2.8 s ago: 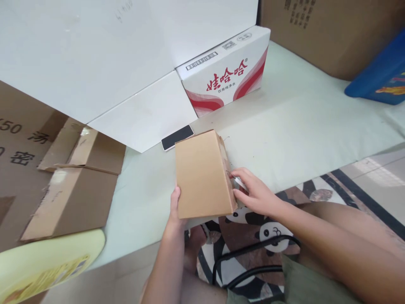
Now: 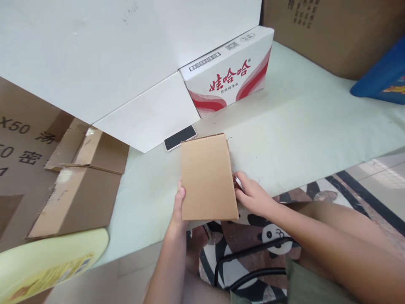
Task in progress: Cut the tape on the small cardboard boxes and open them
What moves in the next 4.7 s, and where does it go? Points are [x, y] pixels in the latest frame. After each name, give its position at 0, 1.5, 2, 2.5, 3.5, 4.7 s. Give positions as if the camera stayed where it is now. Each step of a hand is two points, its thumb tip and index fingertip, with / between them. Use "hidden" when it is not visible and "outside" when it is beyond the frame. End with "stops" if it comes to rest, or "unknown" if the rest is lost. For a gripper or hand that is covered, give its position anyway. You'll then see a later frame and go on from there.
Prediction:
small brown cardboard box: [208, 178] [208, 179] [209, 179] [208, 179] [209, 178] [205, 170]
white utility knife: [239, 182] [239, 184] [238, 184] [238, 184] [238, 183] [247, 168]
right hand: [235, 189]/[236, 187] [236, 191]/[234, 187] [236, 190]/[234, 187] [236, 191]/[233, 187] [235, 190]/[236, 187] [238, 171]/[240, 174]

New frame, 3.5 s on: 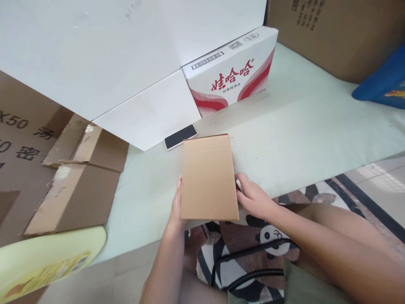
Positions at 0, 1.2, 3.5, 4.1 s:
small brown cardboard box: [209, 178] [205, 169] [200, 167] [203, 165]
white utility knife: [239, 183] [248, 169] [247, 182] [249, 181]
left hand: [187, 180]/[190, 174] [191, 216]/[183, 192] [178, 202]/[177, 184] [186, 202]/[183, 183]
right hand: [236, 190]/[236, 188] [239, 171]/[241, 174] [236, 184]/[230, 183] [238, 183]/[236, 184]

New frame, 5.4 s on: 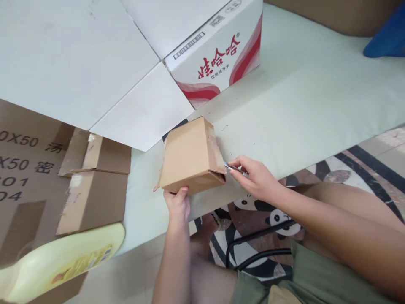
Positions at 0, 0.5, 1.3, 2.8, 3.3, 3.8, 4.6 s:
small brown cardboard box: [191, 157] [177, 158] [192, 158] hidden [183, 171] [185, 171] [189, 163]
white utility knife: [235, 170] [245, 148] [255, 148] [247, 135] [232, 146] [233, 147] [242, 145]
left hand: [187, 186]/[177, 174] [174, 186]/[162, 172] [201, 190]/[191, 181] unknown
right hand: [231, 170]/[229, 171] [245, 153]/[240, 145] [224, 183]/[213, 169] [249, 141]/[246, 138] [240, 151]/[229, 147] [239, 152]/[229, 149] [245, 151]/[238, 146]

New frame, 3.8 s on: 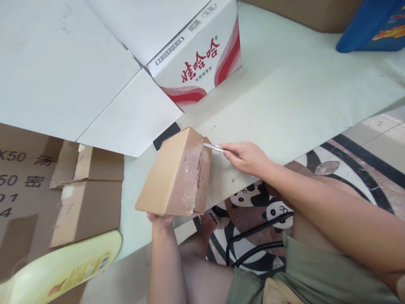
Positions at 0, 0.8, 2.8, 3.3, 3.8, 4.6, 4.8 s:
small brown cardboard box: [177, 174] [180, 166] [191, 167] [273, 76] outside stops
white utility knife: [218, 149] [227, 145] [195, 169] stops
small brown cardboard box: [87, 210] [87, 210] [87, 210] [87, 210] [87, 210] [94, 213] [104, 208]
left hand: [147, 213]/[156, 186] [162, 200]/[156, 181] unknown
right hand: [224, 152]/[215, 150] [231, 151]/[225, 146] [220, 156]/[222, 147] [284, 120]/[292, 130] unknown

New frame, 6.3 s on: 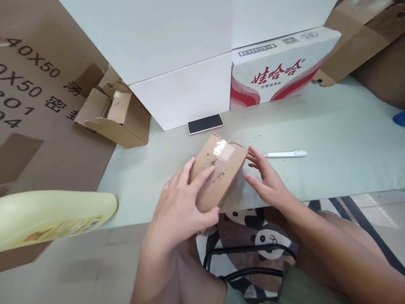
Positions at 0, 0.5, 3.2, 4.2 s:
white utility knife: [285, 154] [274, 156] [284, 154] [277, 159]
small brown cardboard box: [216, 171] hidden [203, 174] [208, 165]
right hand: [244, 171]/[246, 147] [276, 156]/[274, 155] [277, 165]/[260, 154] [268, 165]/[256, 155]

